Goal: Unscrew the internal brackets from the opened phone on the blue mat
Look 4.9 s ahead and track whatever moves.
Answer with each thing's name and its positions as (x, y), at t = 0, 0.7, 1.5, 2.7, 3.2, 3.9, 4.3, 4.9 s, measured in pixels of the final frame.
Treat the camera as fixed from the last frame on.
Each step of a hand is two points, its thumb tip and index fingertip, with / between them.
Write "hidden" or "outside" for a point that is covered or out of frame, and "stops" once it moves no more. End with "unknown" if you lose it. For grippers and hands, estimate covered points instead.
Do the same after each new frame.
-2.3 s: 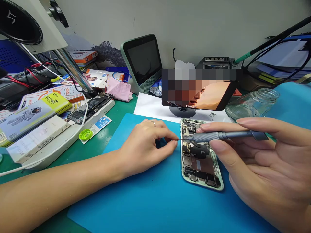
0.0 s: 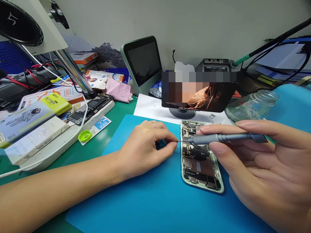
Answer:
dark blue-gray precision screwdriver: (222, 138) (222, 138) (222, 138) (223, 138) (222, 138) (230, 140) (222, 143) (221, 142)
left hand: (173, 142)/(178, 146) (173, 142)/(178, 145) (174, 142)/(178, 145) (174, 142)/(180, 145) (173, 143)/(178, 145) (180, 185)/(191, 175) (181, 186)/(186, 174) (185, 188)/(195, 169)
right hand: (208, 141)/(232, 124) (208, 140)/(230, 122) (210, 141)/(233, 123) (210, 140)/(234, 122) (209, 141)/(230, 122) (214, 144)/(241, 110) (211, 149)/(230, 119) (210, 147)/(226, 118)

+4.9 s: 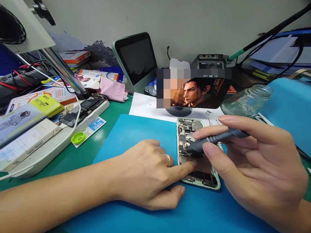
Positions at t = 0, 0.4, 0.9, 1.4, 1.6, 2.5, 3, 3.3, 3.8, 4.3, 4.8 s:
dark blue-gray precision screwdriver: (216, 138) (213, 141) (210, 141) (209, 141) (208, 141) (208, 140) (209, 140) (209, 140) (210, 140) (223, 136) (223, 137)
left hand: (182, 186)/(191, 166) (183, 186)/(187, 167) (182, 186)/(187, 167) (182, 185)/(187, 167) (182, 185)/(187, 167) (182, 186)/(186, 169) (182, 185)/(185, 169) (182, 185)/(187, 169) (182, 186)/(186, 169) (178, 154)/(177, 150) (177, 153)/(181, 151)
right hand: (205, 144)/(219, 114) (203, 146)/(214, 116) (202, 147)/(211, 119) (201, 147)/(209, 119) (201, 147)/(209, 118) (200, 147)/(209, 117) (201, 147)/(210, 117) (200, 146)/(209, 118) (202, 147)/(213, 117) (209, 141)/(232, 106) (211, 144)/(234, 109)

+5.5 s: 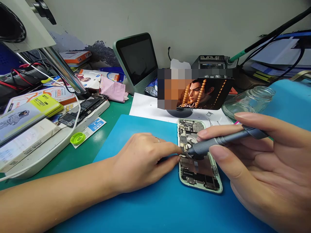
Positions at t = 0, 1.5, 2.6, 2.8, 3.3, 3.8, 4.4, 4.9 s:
dark blue-gray precision screwdriver: (225, 140) (224, 140) (221, 141) (221, 141) (223, 137) (216, 140) (211, 142) (205, 144)
left hand: (178, 154)/(182, 154) (176, 154)/(179, 155) (176, 156)/(179, 156) (175, 157)/(181, 155) (179, 162)/(180, 162) (177, 178)/(180, 177) (175, 178)/(176, 180) (175, 179)/(181, 177)
right hand: (210, 146)/(232, 113) (207, 146)/(230, 112) (207, 145)/(228, 111) (209, 146)/(230, 113) (208, 142)/(230, 108) (203, 147)/(217, 119) (202, 147)/(212, 120) (206, 151)/(213, 114)

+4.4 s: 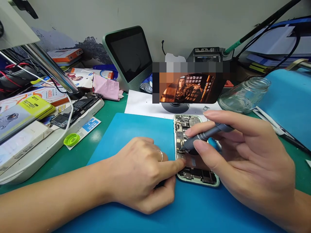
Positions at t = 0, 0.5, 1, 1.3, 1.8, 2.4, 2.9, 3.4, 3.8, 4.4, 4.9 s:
dark blue-gray precision screwdriver: (206, 135) (200, 138) (192, 140) (189, 142) (190, 145) (186, 143) (185, 145) (188, 135) (188, 135) (186, 138) (193, 137)
left hand: (171, 174)/(173, 175) (172, 175)/(178, 173) (171, 173)/(176, 174) (171, 173)/(178, 172) (169, 172)/(166, 180) (170, 172)/(173, 176) (171, 171)/(170, 177) (172, 172)/(177, 173) (172, 172)/(179, 171) stops
right hand: (197, 141)/(206, 112) (202, 145)/(206, 105) (198, 149)/(194, 112) (198, 146)/(184, 121) (187, 154)/(175, 129) (191, 147)/(176, 125) (186, 150)/(178, 126) (191, 139)/(180, 114) (191, 138)/(178, 114) (183, 146)/(177, 125) (190, 145)/(189, 117)

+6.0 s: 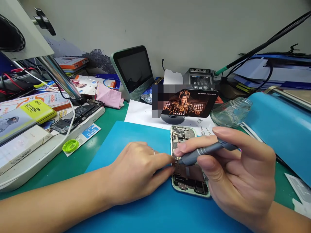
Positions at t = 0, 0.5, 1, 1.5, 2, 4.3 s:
dark blue-gray precision screwdriver: (206, 151) (211, 146) (209, 146) (208, 145) (205, 163) (205, 163)
left hand: (172, 164)/(172, 163) (162, 144)/(157, 155) (148, 128)/(143, 134) (140, 123)/(138, 130) (145, 127)/(146, 132) (150, 136)/(154, 142)
right hand: (199, 156)/(219, 128) (203, 148)/(226, 123) (199, 146)/(216, 120) (199, 145)/(216, 120) outside (190, 203)/(181, 199)

